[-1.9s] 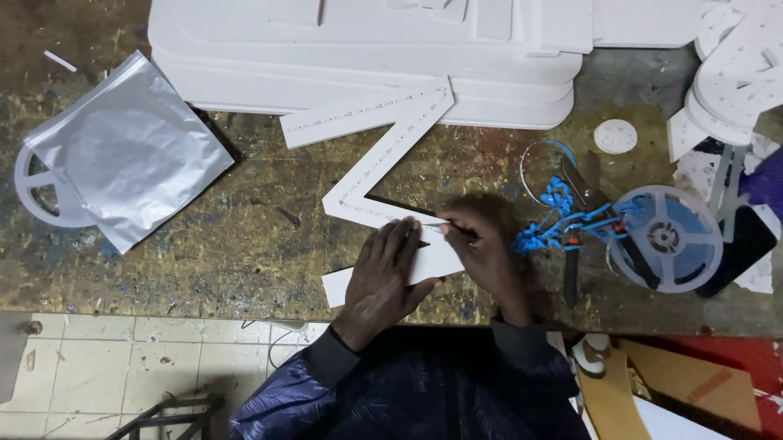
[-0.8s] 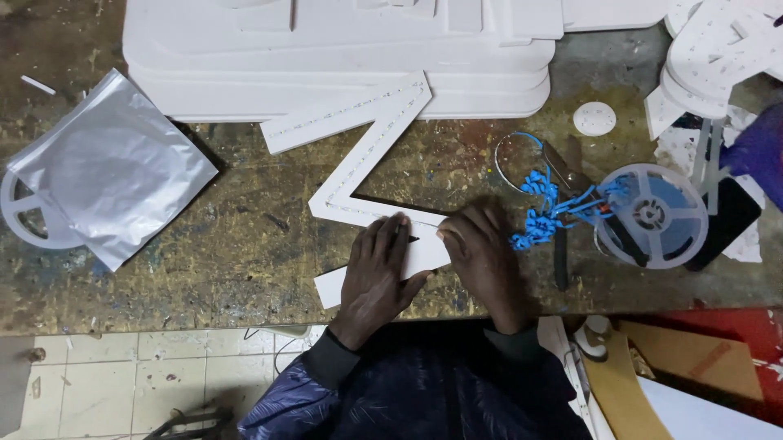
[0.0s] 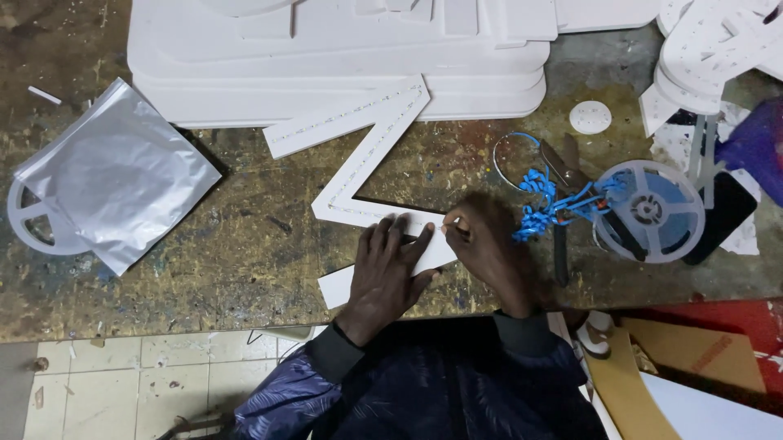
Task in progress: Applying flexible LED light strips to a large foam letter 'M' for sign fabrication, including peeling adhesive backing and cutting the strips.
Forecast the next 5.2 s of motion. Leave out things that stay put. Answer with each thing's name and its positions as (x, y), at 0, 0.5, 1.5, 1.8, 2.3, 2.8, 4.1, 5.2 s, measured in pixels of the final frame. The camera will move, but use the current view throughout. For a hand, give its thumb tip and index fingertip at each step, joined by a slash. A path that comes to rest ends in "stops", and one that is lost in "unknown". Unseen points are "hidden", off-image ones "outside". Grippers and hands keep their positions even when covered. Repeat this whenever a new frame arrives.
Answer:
white foam letter M: (360, 199) (357, 198) (338, 268) (332, 278) (345, 272) (341, 271) (357, 260) (364, 258)
white LED strip: (440, 227) (443, 223) (489, 190) (461, 174) (429, 170) (419, 168) (434, 155) (432, 165)
tangled blue adhesive backing: (542, 208) (542, 208) (537, 196) (548, 180) stops
left hand: (437, 278)/(432, 228) (451, 274)/(435, 225) (463, 259)/(420, 197) (439, 224)/(390, 180) (430, 203)/(407, 185) (417, 198)/(415, 176) (391, 226)/(399, 198) (394, 232)/(406, 200)
right hand: (443, 228)/(444, 222) (444, 225)/(446, 221) (556, 168)/(565, 169) (579, 172)/(614, 157) (446, 179)/(440, 160) (432, 153)/(425, 153) (445, 144)/(436, 138) (442, 164)/(427, 153)

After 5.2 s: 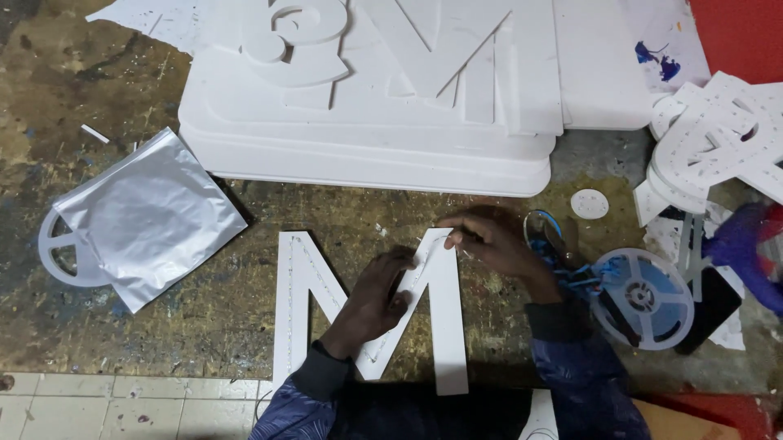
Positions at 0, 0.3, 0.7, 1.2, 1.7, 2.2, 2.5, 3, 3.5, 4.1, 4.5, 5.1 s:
left hand: (401, 296)/(416, 267) (403, 296)/(417, 268) (404, 295)/(418, 269) (409, 297)/(426, 271) (443, 245)/(447, 230) (448, 231)/(442, 227) (442, 234)/(444, 225) (438, 228)/(443, 225) (440, 229)/(444, 225) (442, 231)/(441, 224) (439, 232)/(440, 223) (430, 279)/(433, 255)
right hand: (452, 238)/(439, 224) (451, 238)/(446, 235) (443, 229)/(440, 226) (443, 232)/(439, 229) (442, 226)/(433, 218) (453, 223)/(445, 217) (459, 223)/(449, 222) (443, 249)/(437, 249) (441, 255)/(436, 244) (443, 265)/(436, 246) (436, 279)/(436, 250) (432, 282)/(434, 250)

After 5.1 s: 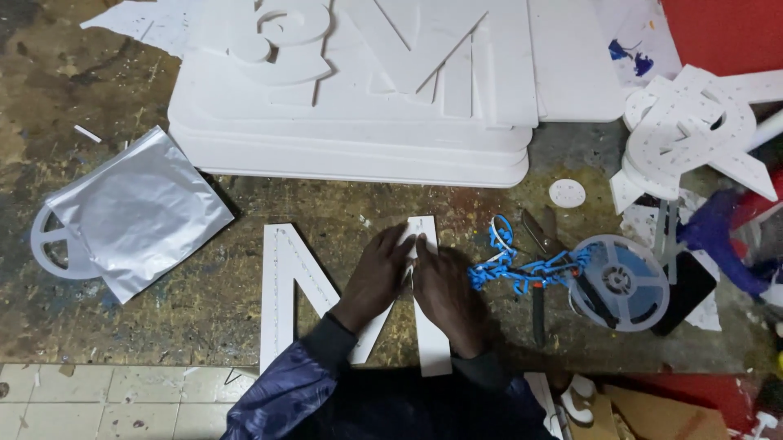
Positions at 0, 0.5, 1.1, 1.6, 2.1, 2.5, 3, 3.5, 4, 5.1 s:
white foam letter M: (355, 303) (349, 286) (356, 227) (355, 228) (356, 229) (355, 213) stops
white LED strip: (418, 230) (410, 217) (424, 171) (425, 184) (453, 210) (448, 203) (432, 183) (429, 187) (427, 190) (431, 220)
tangled blue adhesive backing: (514, 269) (514, 269) (514, 269) (514, 269) (503, 258) (511, 292) (525, 274) stops
left hand: (413, 264)/(416, 242) (402, 267)/(406, 238) (408, 207)/(413, 181) (412, 204)/(426, 175) (411, 206)/(426, 177) (408, 186)/(423, 151) (410, 190)/(421, 155) (412, 189)/(420, 153) (414, 189)/(421, 152) (412, 230)/(433, 198)
right hand: (415, 267)/(417, 236) (409, 245)/(410, 215) (422, 200)/(422, 179) (428, 207)/(426, 199) (499, 257)/(497, 252) (555, 283)/(555, 264) (445, 209)/(443, 196) (440, 217)/(437, 209) (437, 231)/(430, 217) (440, 255)/(432, 240)

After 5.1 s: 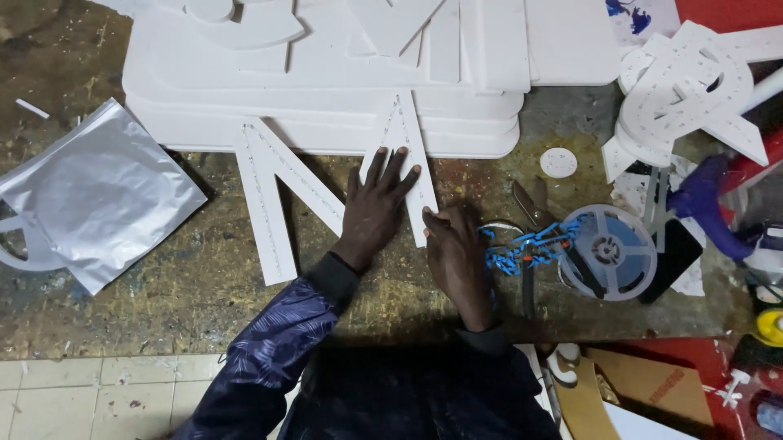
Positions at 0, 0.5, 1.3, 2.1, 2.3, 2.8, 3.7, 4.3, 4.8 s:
white foam letter M: (335, 189) (331, 152) (344, 138) stops
white LED strip: (420, 196) (423, 195) (424, 201) (423, 198) (424, 198) (429, 208) (429, 208) (429, 208) (432, 214)
tangled blue adhesive backing: (524, 252) (530, 253) (520, 236) (459, 243) stops
metal snips with black and orange handles: (542, 232) (542, 232) (542, 232) (554, 215) (547, 214) (576, 196) (543, 215) (543, 219) (529, 213)
left hand: (399, 206)/(421, 172) (396, 177)/(420, 148) (405, 220)/(411, 210) (427, 214)/(415, 181) (429, 215)/(417, 183) (532, 236)/(525, 169) (513, 258)/(522, 233) (426, 235)/(422, 227) (431, 228)/(427, 218)
right hand: (429, 231)/(420, 216) (435, 250)/(428, 237) (424, 224)/(427, 205) (506, 224)/(522, 185) (523, 217)/(549, 188) (538, 210)/(585, 178) (535, 227)/(580, 189) (528, 226)/(512, 203) (492, 231)/(494, 238)

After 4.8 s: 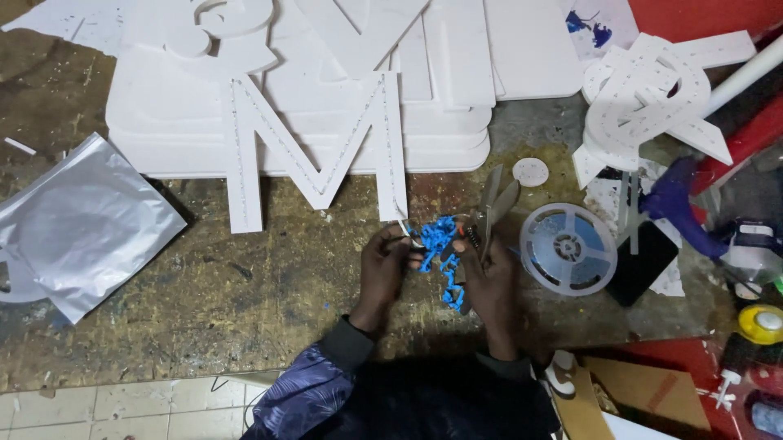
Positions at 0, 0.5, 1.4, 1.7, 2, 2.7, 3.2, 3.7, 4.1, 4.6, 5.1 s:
white LED strip: (404, 227) (393, 221) (389, 243) (393, 240) (385, 239) (385, 236) (383, 241) (381, 241) (378, 243) (368, 247) (377, 246)
metal snips with black and orange handles: (487, 220) (456, 243) (428, 243) (427, 240) (433, 246) (417, 244) (417, 243) (417, 246) (453, 237) (466, 214) (476, 219)
left hand: (405, 241)/(401, 232) (390, 222)/(395, 226) (379, 238)/(377, 246) (398, 239)/(395, 235) (387, 238)/(386, 240) (384, 243)/(386, 245) (379, 244)/(386, 245) (380, 245)/(387, 246) (383, 239)/(376, 259) (378, 252)/(370, 247) (389, 248)/(378, 250)
right hand: (458, 240)/(462, 247) (424, 263)/(426, 243) (435, 269)/(475, 270) (429, 255)/(471, 272) (440, 279)/(477, 275) (427, 272)/(463, 269) (429, 264)/(450, 270) (424, 267)/(457, 269) (462, 264)/(465, 239) (449, 237)/(466, 196) (394, 233)/(386, 237)

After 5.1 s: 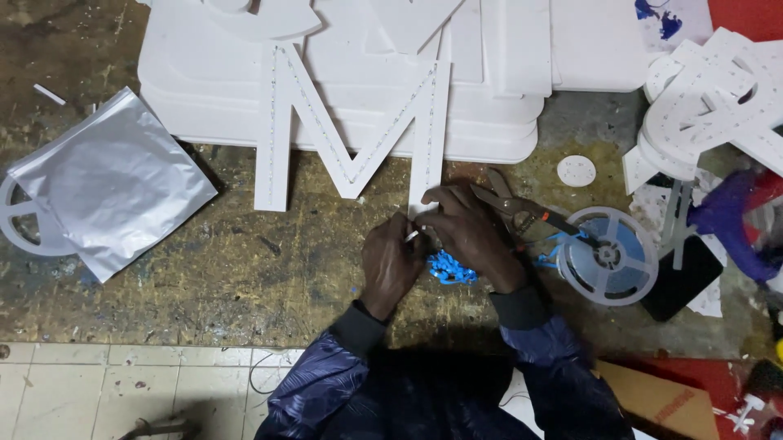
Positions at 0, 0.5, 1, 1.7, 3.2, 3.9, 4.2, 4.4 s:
white LED strip: (412, 233) (421, 222) (416, 223) (412, 227) (404, 202) (399, 209) (405, 222) (418, 228)
left hand: (422, 236)/(410, 237) (430, 233)/(411, 228) (428, 229)/(411, 229) (427, 231)/(409, 228) (419, 217)/(401, 204) (413, 215)/(397, 205) (399, 218)/(406, 218) (417, 235)/(418, 228)

